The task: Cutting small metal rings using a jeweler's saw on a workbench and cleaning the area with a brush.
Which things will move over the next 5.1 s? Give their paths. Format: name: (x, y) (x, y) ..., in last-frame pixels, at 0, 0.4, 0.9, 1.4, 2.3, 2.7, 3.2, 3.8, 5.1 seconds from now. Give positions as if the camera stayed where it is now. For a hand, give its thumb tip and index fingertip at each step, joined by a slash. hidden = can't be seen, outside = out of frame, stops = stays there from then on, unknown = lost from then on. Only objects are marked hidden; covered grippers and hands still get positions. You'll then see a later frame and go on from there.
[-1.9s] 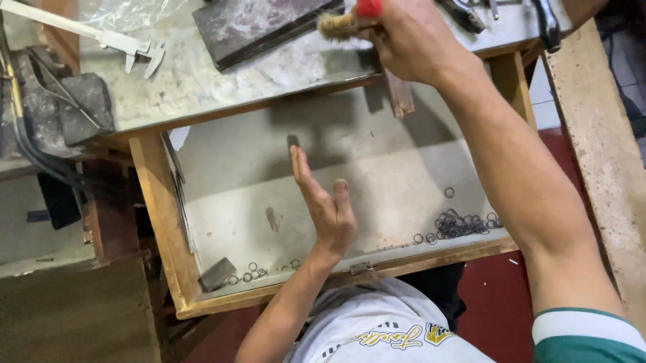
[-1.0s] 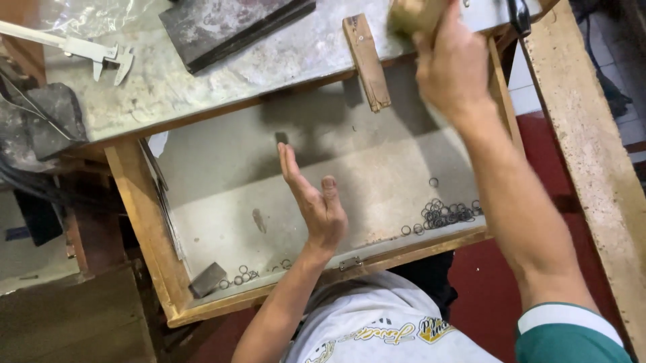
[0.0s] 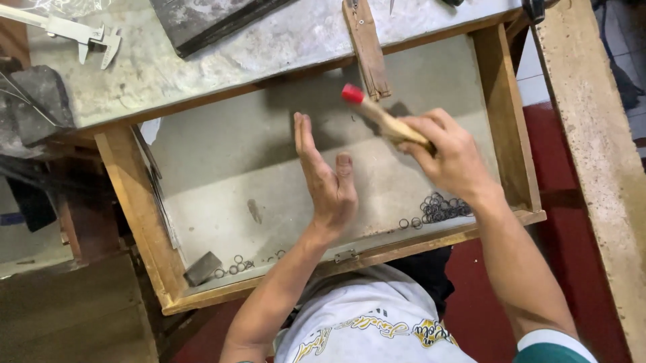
wooden brush with red tip: (396, 126) (442, 111) (502, 90) (470, 96) (377, 169) (405, 144) (371, 206) (382, 162) (383, 154)
left hand: (342, 156)/(305, 120) (329, 152)/(295, 115) (327, 153)/(291, 118) (326, 155)/(291, 119) (307, 134)/(357, 123) (320, 156)/(330, 125) (291, 142)/(322, 121) (283, 155)/(323, 124) (351, 187)/(349, 152)
right hand: (404, 149)/(401, 125) (444, 130)/(452, 114) (497, 109)/(519, 107) (454, 114)/(471, 112) (345, 179)/(359, 168) (382, 141)/(395, 148) (328, 213)/(343, 212) (357, 161)/(380, 168) (353, 158)/(370, 163)

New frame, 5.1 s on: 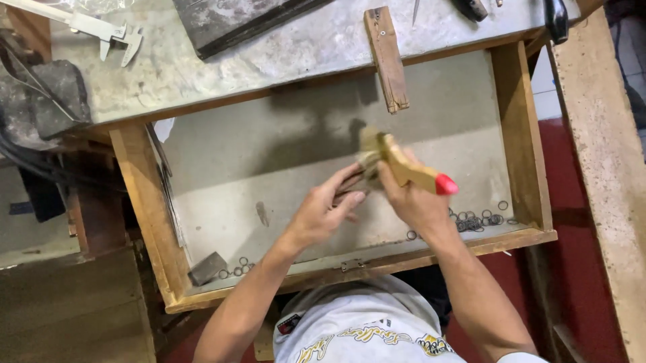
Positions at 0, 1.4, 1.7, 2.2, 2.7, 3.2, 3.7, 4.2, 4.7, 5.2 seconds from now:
wooden brush with red tip: (398, 164) (391, 179) (400, 207) (376, 176) (384, 191) (373, 187) (369, 188) (352, 193) (332, 198) (214, 162)
left hand: (364, 196)/(362, 161) (329, 164)/(359, 143) (340, 200)/(341, 209) (356, 225)/(348, 221) (343, 183)/(352, 164) (394, 263)/(361, 158) (386, 183)/(396, 159) (375, 184)/(379, 156) (350, 198)/(334, 171) (213, 147)/(226, 151)
right hand: (367, 167)/(383, 173) (361, 177)/(388, 186) (366, 211)/(387, 212) (354, 191)/(378, 186) (353, 186)/(377, 193) (371, 192)/(380, 195) (421, 164)/(384, 156) (402, 194)/(415, 164) (400, 183)/(380, 176) (486, 205)/(488, 191)

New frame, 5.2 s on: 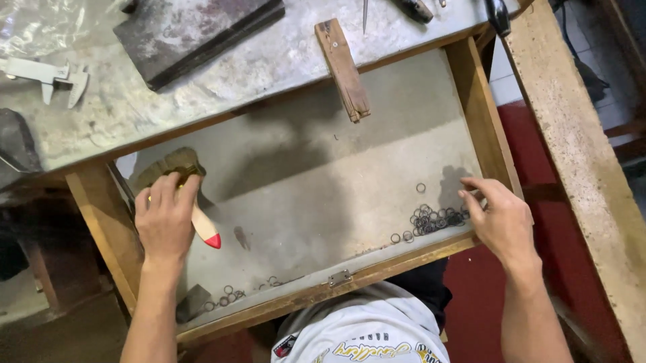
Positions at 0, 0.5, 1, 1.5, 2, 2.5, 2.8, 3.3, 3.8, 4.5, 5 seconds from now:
pair of small metal rings: hidden hidden hidden hidden (423, 188) (422, 138) (421, 129) stops
pair of small metal rings: hidden hidden hidden hidden hidden hidden hidden (429, 168) (426, 144) stops
pair of small metal rings: hidden hidden hidden hidden hidden hidden hidden (430, 182) (430, 182) (429, 187) (419, 137)
left hand: (181, 176)/(195, 178) (232, 217)/(239, 185) (288, 209)/(296, 200) (287, 204)/(296, 196) stops
right hand: (463, 196)/(463, 183) (430, 215)/(436, 204) (434, 201)/(438, 196) (430, 204)/(432, 198) (423, 197)/(425, 186) (422, 141)/(424, 135) (442, 180)/(437, 173) (428, 168)/(430, 163) (449, 142)/(449, 134) (432, 190)/(431, 186) (435, 158)/(433, 144)

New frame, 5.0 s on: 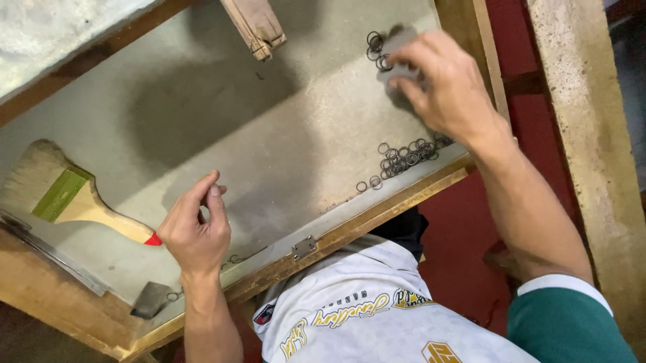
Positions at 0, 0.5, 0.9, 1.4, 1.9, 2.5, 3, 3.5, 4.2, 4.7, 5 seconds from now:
small metal ring: hidden (390, 118) (390, 118) (391, 111) (400, 62) stops
pair of small metal rings: hidden (397, 134) (397, 134) (397, 134) (397, 134) (395, 139) (393, 42) (386, 47) (386, 47) hidden hidden
right hand: (397, 80)/(392, 62) (408, 107)/(408, 101) (410, 133)/(412, 124) (398, 115)/(393, 110) (414, 77)/(419, 71) (403, 141)/(400, 139) (393, 53)/(395, 30) (394, 138)/(398, 134) (408, 134)/(405, 130) (412, 40)/(407, 31) (399, 133)/(396, 127)

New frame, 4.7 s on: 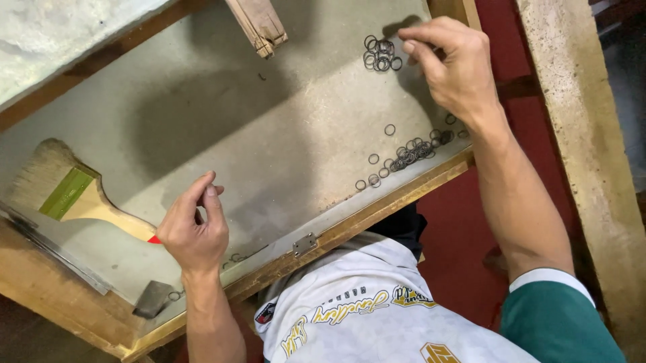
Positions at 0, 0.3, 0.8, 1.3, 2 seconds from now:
right hand: (407, 42)/(401, 34) (396, 132)/(393, 127) (383, 158)/(379, 156) (402, 53)/(399, 45) (386, 124)/(384, 116)

